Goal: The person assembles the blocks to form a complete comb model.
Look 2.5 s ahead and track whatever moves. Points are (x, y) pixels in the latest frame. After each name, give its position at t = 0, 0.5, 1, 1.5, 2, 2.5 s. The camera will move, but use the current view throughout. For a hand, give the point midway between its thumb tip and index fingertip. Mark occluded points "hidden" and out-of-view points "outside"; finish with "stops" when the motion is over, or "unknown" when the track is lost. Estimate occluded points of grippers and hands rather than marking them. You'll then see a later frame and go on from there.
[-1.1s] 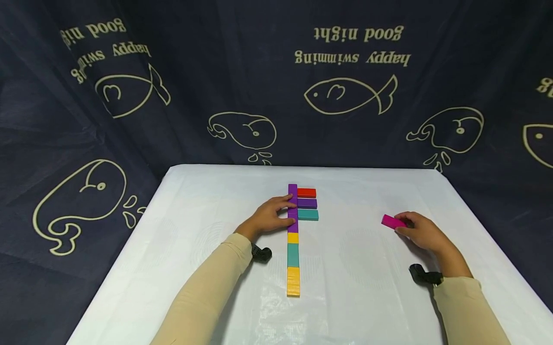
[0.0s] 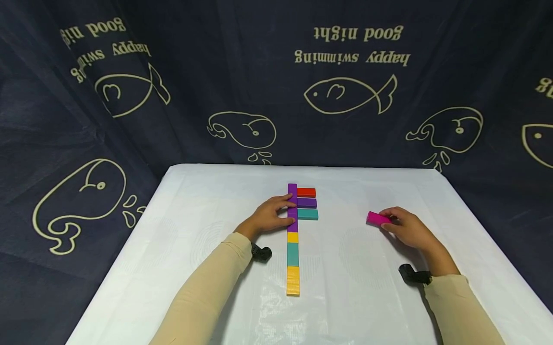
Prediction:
magenta rectangular block: (378, 219) (358, 218) (334, 217) (316, 226) (311, 229) (309, 226)
right hand: (384, 221) (362, 219) (338, 218) (319, 226) (313, 230) (311, 228)

